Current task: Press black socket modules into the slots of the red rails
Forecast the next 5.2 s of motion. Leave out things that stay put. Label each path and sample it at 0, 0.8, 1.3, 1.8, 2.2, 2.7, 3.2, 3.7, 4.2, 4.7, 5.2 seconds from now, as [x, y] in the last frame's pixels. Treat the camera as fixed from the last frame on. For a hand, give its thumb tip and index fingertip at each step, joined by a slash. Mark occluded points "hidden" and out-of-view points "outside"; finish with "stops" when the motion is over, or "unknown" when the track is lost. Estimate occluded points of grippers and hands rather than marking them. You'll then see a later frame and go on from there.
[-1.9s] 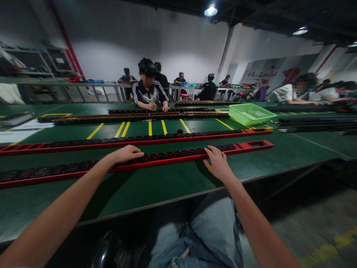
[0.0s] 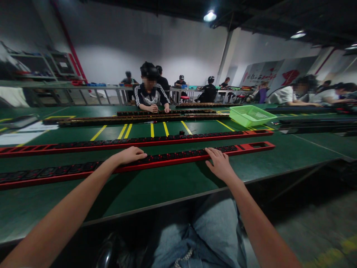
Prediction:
right hand: [208, 160]/[205, 150] [202, 162]/[198, 150] stops

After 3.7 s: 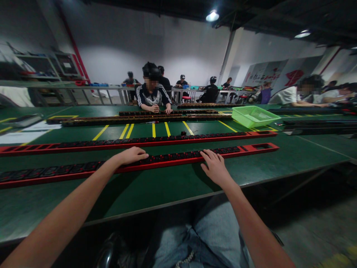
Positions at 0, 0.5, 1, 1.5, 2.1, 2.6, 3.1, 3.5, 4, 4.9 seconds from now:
left hand: [150, 155]/[143, 161] [150, 156]/[143, 161] [150, 155]/[143, 161] [150, 155]/[143, 161] [150, 155]/[143, 161] [150, 156]/[143, 161] [150, 156]/[143, 161] [150, 156]/[143, 161] [149, 161]/[144, 162] [153, 170]/[153, 161]

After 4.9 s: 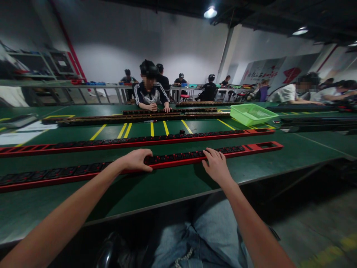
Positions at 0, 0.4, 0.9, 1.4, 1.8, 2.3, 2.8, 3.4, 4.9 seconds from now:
right hand: [205, 159]/[203, 152] [206, 159]/[204, 150] [205, 160]/[204, 151] [201, 162]/[196, 154] [199, 164]/[193, 156] [198, 164]/[191, 156] [199, 164]/[192, 155] [193, 165]/[190, 154] [194, 165]/[190, 152]

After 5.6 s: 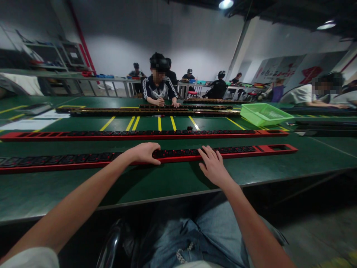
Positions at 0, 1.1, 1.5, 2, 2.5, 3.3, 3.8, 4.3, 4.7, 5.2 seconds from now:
long red rail with black socket modules: [167, 156] [167, 156] [167, 156] [167, 156] [167, 155] [168, 156] [167, 155] [176, 156] stops
left hand: [160, 164]/[158, 154] [160, 164]/[158, 154] [160, 163]/[158, 154] [160, 163]/[159, 154] [160, 163]/[159, 154] [160, 163]/[158, 154] [160, 163]/[158, 155] [176, 162]/[172, 155] [182, 161]/[177, 153] [182, 161]/[175, 153]

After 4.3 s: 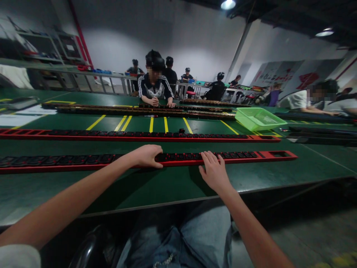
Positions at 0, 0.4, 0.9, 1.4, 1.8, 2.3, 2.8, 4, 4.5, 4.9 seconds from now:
left hand: [163, 166]/[160, 158] [169, 165]/[165, 156] [169, 165]/[163, 157] [169, 165]/[163, 156] [168, 165]/[163, 156] [168, 165]/[162, 156] [168, 165]/[163, 156] [149, 168]/[152, 156] [161, 165]/[159, 157] [164, 166]/[162, 157]
right hand: [201, 165]/[201, 153] [204, 164]/[206, 152] [203, 165]/[204, 153] [190, 163]/[191, 153] [190, 165]/[190, 152] [190, 166]/[190, 153] [190, 166]/[190, 153] [190, 165]/[189, 153] stops

